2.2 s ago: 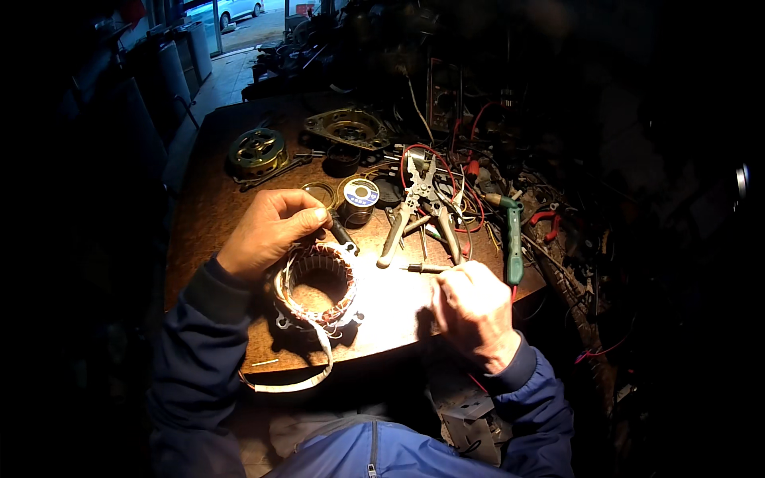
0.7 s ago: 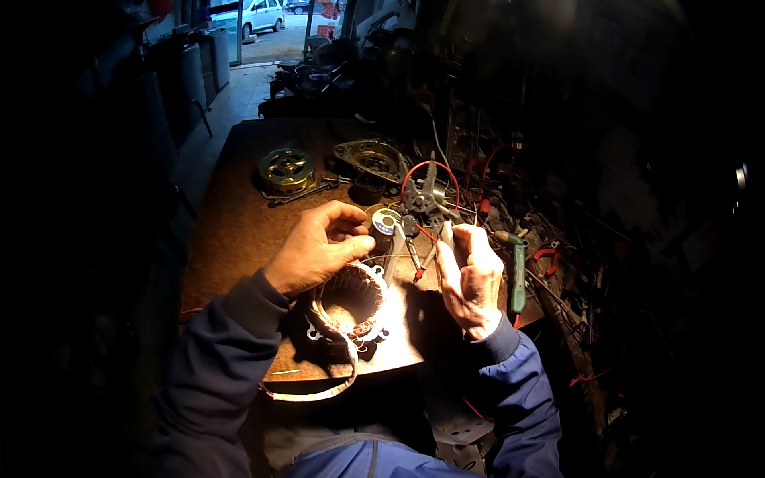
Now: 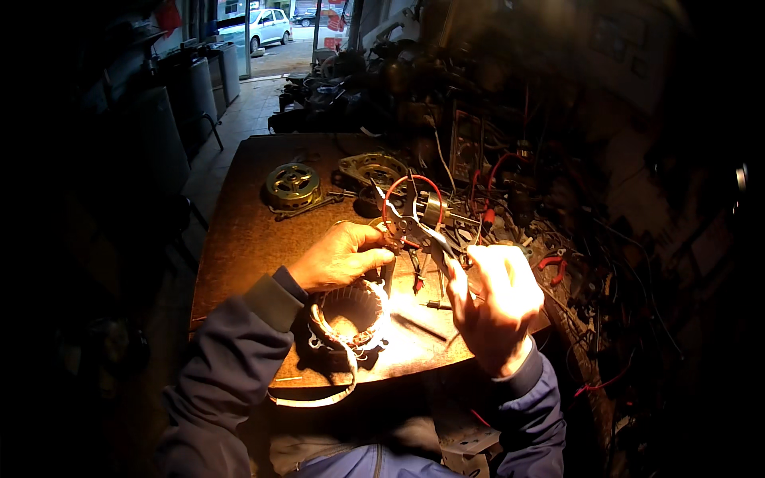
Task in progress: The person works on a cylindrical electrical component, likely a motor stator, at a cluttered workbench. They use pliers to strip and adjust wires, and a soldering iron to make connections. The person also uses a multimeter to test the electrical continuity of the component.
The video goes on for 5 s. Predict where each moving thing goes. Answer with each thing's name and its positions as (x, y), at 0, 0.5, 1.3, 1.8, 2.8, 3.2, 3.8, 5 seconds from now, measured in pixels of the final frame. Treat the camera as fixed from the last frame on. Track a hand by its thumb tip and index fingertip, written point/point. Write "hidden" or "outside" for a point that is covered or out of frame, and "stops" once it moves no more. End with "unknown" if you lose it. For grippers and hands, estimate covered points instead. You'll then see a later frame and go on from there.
wire stripper pliers: (412, 233) (413, 234) (410, 231) (409, 229) (424, 241) (428, 260) (417, 260) (448, 322)
red multimeter test lead: (415, 177) (415, 177) (410, 177) (409, 178) (401, 186) (404, 185) (406, 187) (396, 190)
left hand: (390, 258)/(398, 254) (391, 259)/(399, 253) (392, 254)/(393, 261) (392, 255)/(392, 262) (388, 246)/(392, 223) (391, 240)/(400, 229) (384, 225)/(393, 230) (384, 266)/(379, 265)
right hand: (456, 268)/(470, 251) (438, 250)/(444, 239) (441, 255)/(458, 235) (434, 279)/(453, 240) (458, 260)/(462, 270) (464, 282)/(465, 288) (424, 301)/(460, 243) (470, 378)/(456, 340)

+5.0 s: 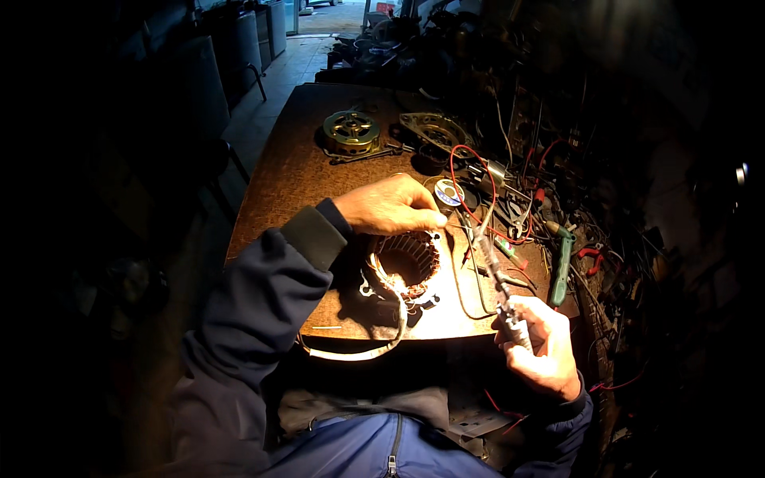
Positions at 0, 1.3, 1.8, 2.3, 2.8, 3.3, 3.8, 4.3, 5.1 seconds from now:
wire stripper pliers: (501, 287) (446, 255) (452, 232) (482, 223) (488, 218) stops
left hand: (442, 222)/(434, 222) (431, 200)/(439, 196) (422, 167)/(430, 171) (366, 196)/(363, 189) (390, 247)/(385, 219) (392, 250)/(385, 225) (391, 244)/(381, 226) stops
right hand: (509, 349)/(501, 308) (456, 287)/(472, 226) (464, 280)/(478, 228) (489, 251)/(513, 217) (416, 256)/(421, 227) (406, 247)/(411, 233) (414, 239)/(413, 226) (413, 233)/(411, 221) (410, 236)/(413, 233)

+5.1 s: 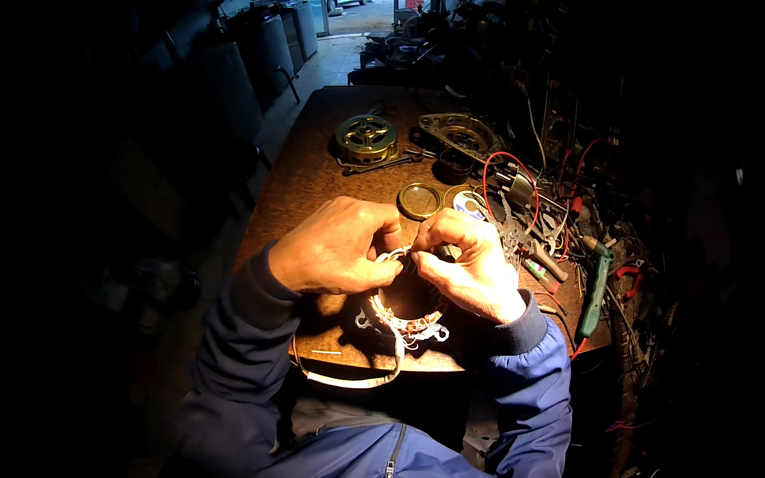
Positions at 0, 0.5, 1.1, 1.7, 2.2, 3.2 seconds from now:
left hand: (397, 267)/(386, 248) (399, 257)/(397, 241) (400, 255)/(404, 242) (403, 254)/(404, 244) (384, 248)/(376, 244) (408, 248)/(403, 239)
right hand: (421, 259)/(425, 255) (414, 256)/(412, 248) (415, 251)/(413, 247) (418, 248)/(415, 245) (404, 250)/(405, 241) (671, 290)/(681, 276)

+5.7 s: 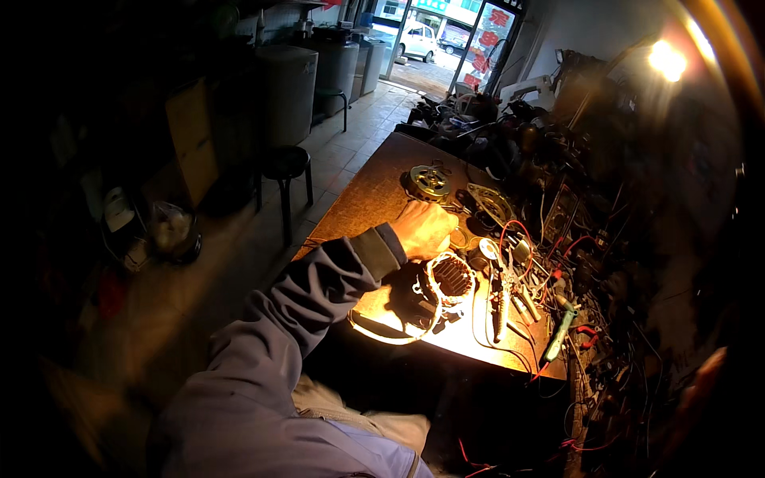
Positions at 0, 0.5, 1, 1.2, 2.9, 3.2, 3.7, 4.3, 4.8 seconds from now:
red fly swatter: hidden hidden (604, 162) (479, 242) hidden (403, 239) (491, 103) hidden hidden
left hand: (442, 234)/(437, 231) (422, 191)/(421, 188) (361, 259)/(358, 253) (374, 299)/(373, 291) (374, 301)/(372, 293) (374, 300)/(371, 292) (366, 300)/(365, 293) (363, 299)/(363, 291) (365, 307)/(369, 296)

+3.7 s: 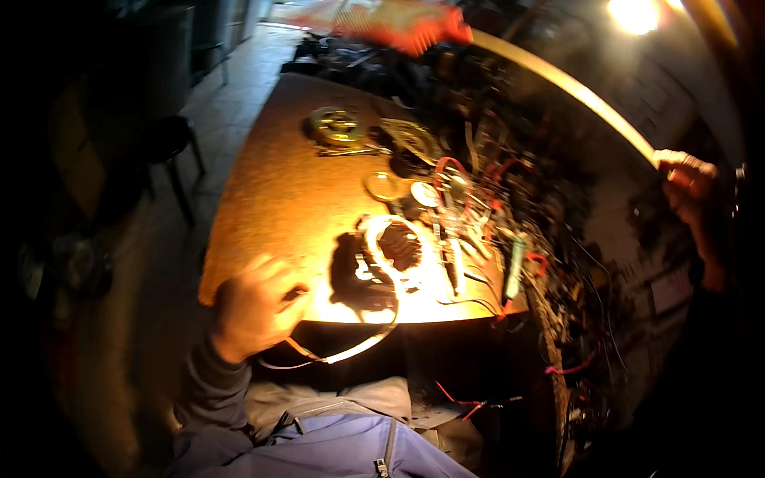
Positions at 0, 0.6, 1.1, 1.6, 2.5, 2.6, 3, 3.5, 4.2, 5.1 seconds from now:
left hand: (304, 297)/(300, 290) (300, 298)/(296, 289) (312, 319)/(313, 307) (388, 188)/(383, 187) (364, 246)/(360, 215) (364, 244)/(359, 216) (387, 237)/(385, 217) (388, 228)/(387, 219) (393, 232)/(394, 220) (395, 229)/(397, 222)
right hand: (665, 221)/(658, 194) (637, 280)/(641, 272) (483, 206)/(480, 204) (431, 220)/(429, 218) (405, 219)/(400, 231) (404, 222)/(401, 235) (410, 230)/(411, 241) (414, 228)/(410, 226) (412, 237)/(413, 231) (416, 236)/(418, 232)

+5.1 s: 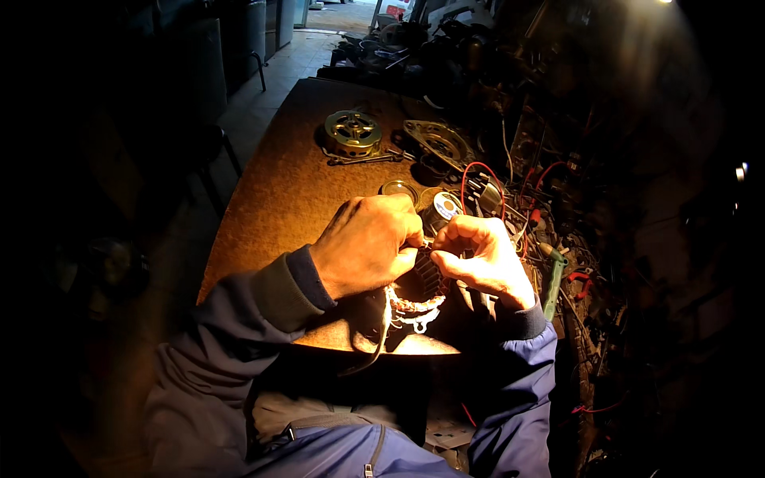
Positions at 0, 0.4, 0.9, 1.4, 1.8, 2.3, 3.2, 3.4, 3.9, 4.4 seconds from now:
right hand: (433, 256)/(436, 251) (436, 255)/(434, 249) (435, 251)/(438, 250) (437, 240)/(443, 249) (447, 251)/(444, 254) (439, 261)/(440, 250) (449, 254)/(445, 242) (446, 253)/(441, 245) (444, 258)/(437, 247) (436, 252)/(436, 244)

